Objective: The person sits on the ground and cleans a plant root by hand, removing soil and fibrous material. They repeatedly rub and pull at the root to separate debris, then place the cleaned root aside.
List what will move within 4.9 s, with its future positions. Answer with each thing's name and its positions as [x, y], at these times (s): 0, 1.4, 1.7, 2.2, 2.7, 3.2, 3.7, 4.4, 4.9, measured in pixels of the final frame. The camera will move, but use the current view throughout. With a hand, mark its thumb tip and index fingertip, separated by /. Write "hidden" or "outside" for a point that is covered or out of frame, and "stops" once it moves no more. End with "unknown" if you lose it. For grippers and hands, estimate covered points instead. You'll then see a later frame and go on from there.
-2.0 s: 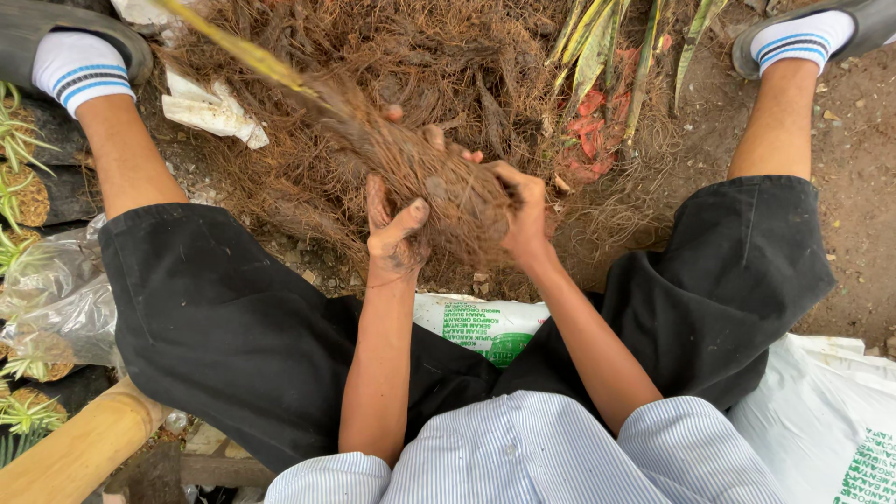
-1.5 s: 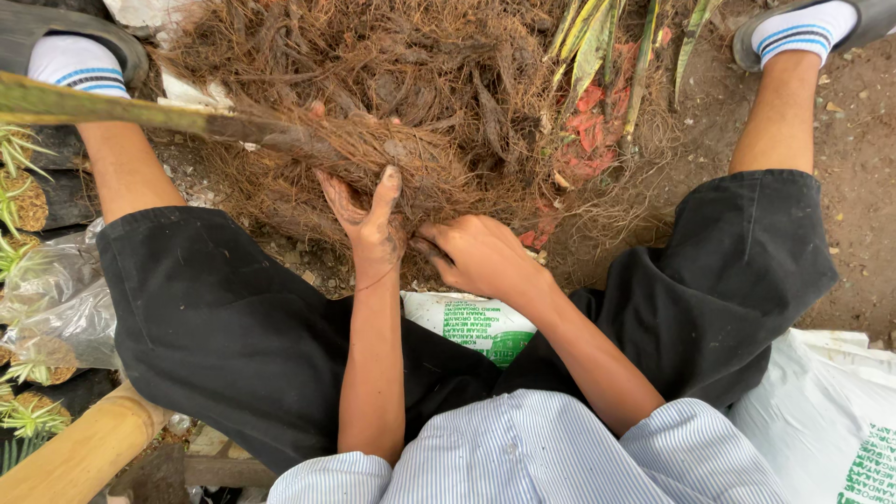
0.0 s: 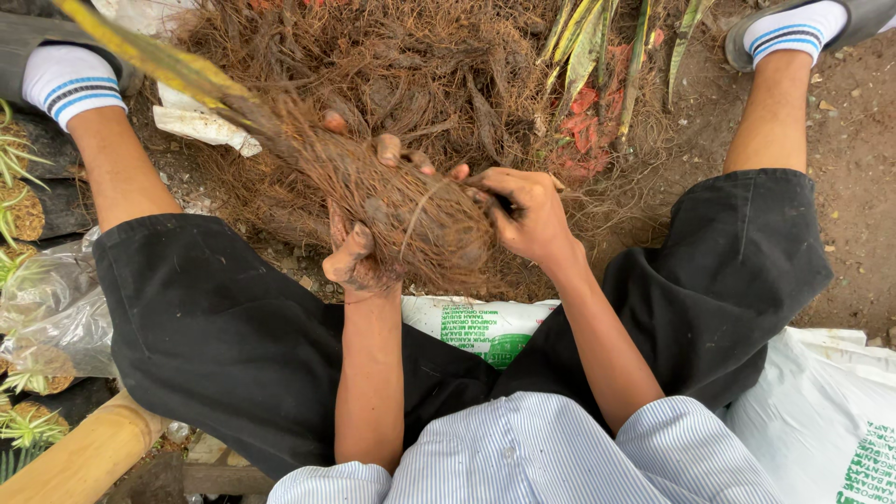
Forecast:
snake plant cutting with fiber-wrapped root ball: [350, 171] [399, 137] [425, 138] [397, 157] [341, 150] [386, 136] [399, 159] [379, 172] [376, 172]
left hand: [375, 234]/[335, 122] [461, 201]/[413, 114] [459, 231]/[449, 133] [438, 207]/[400, 118] [398, 176]/[322, 117] [443, 189]/[401, 110] [432, 191]/[418, 127] [390, 194]/[388, 151] [393, 188]/[390, 149]
right hand: [487, 197]/[471, 182] [560, 221]/[528, 203] [560, 201]/[534, 190] [484, 173]/[478, 179] [438, 253]/[435, 230] [496, 217]/[488, 206] [499, 179]/[494, 177] [469, 178]/[474, 181] [474, 185]/[464, 186]

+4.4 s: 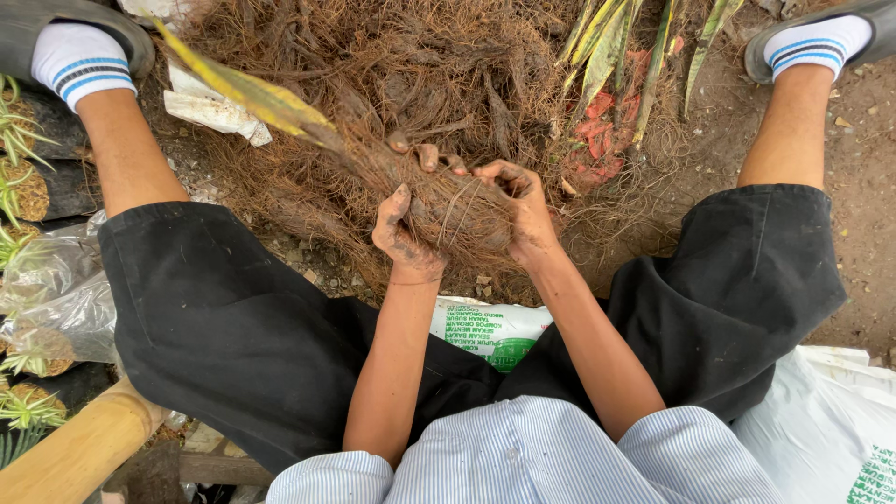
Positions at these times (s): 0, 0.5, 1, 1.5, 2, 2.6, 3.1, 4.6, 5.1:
snake plant cutting with fiber-wrapped root ball: [392, 171] [389, 170] [386, 170] [382, 177] [386, 186] [384, 189] [387, 184] [403, 188] [400, 181]
left hand: [405, 194]/[404, 151] [407, 188]/[406, 148] [404, 186]/[402, 152] [427, 184]/[412, 160] [428, 191]/[400, 140] [402, 167]/[416, 172] [419, 162]/[441, 162] [430, 173]/[445, 179] [406, 154]/[422, 173]
right hand: [481, 180]/[486, 184] [484, 188]/[475, 188] [498, 218]/[491, 190] [488, 166]/[465, 188] [507, 167]/[491, 170] [552, 165]/[499, 149] [489, 169]/[476, 169] [511, 155]/[483, 172] [484, 175]/[472, 174]

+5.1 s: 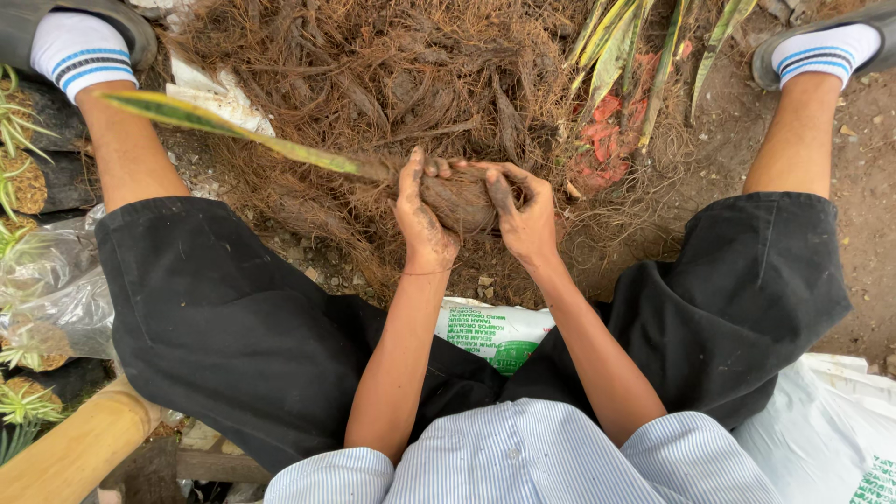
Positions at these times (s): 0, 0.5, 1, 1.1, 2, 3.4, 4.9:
snake plant cutting with fiber-wrapped root ball: [406, 182] [400, 185] [400, 186] [402, 183] outside outside outside
bare yellow-edged snake plant leaf: [591, 22] [591, 22] [591, 22] [591, 22] [591, 22] [591, 22] outside
left hand: [413, 155]/[428, 174] [429, 177]/[440, 184] [425, 166]/[436, 189] [427, 163]/[438, 187] [462, 94]/[442, 68] [460, 92]/[444, 74] [462, 92]/[450, 73]
right hand: [491, 178]/[479, 175] [501, 174]/[501, 193] [495, 177]/[500, 191] [499, 177]/[500, 189] outside/[569, 20] outside [584, 20]/outside

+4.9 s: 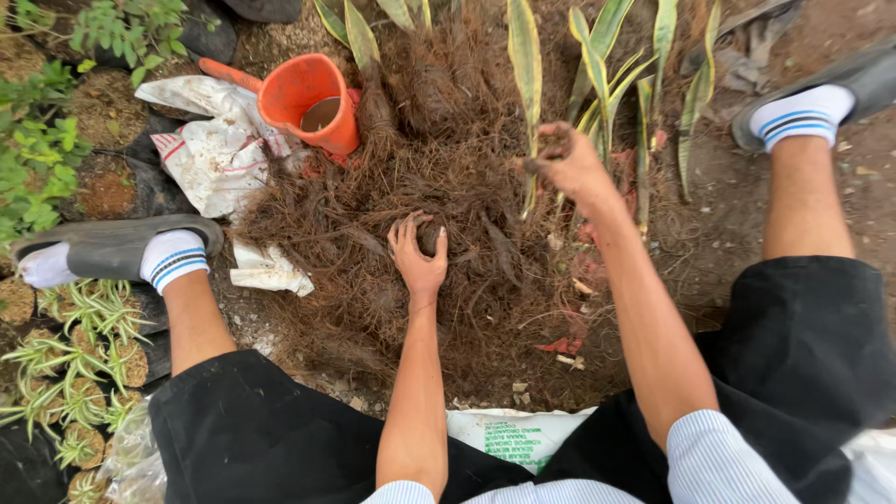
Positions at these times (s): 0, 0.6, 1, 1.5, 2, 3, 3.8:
bare yellow-edged snake plant leaf: [526, 87] [455, 217] [386, 247] [361, 265] [280, 303] [260, 304] [244, 311]
left hand: [444, 229]/[432, 217] [437, 283]/[437, 259] [445, 291]/[442, 271] [429, 289]/[429, 270] [357, 301]/[355, 280] [333, 301]/[333, 284] [320, 306]/[318, 289]
right hand: [520, 165]/[535, 135] [470, 312]/[479, 264] [456, 338]/[453, 286] [452, 317]/[452, 318] [447, 329]/[428, 307] [426, 296]/[391, 267] [413, 292]/[390, 272]

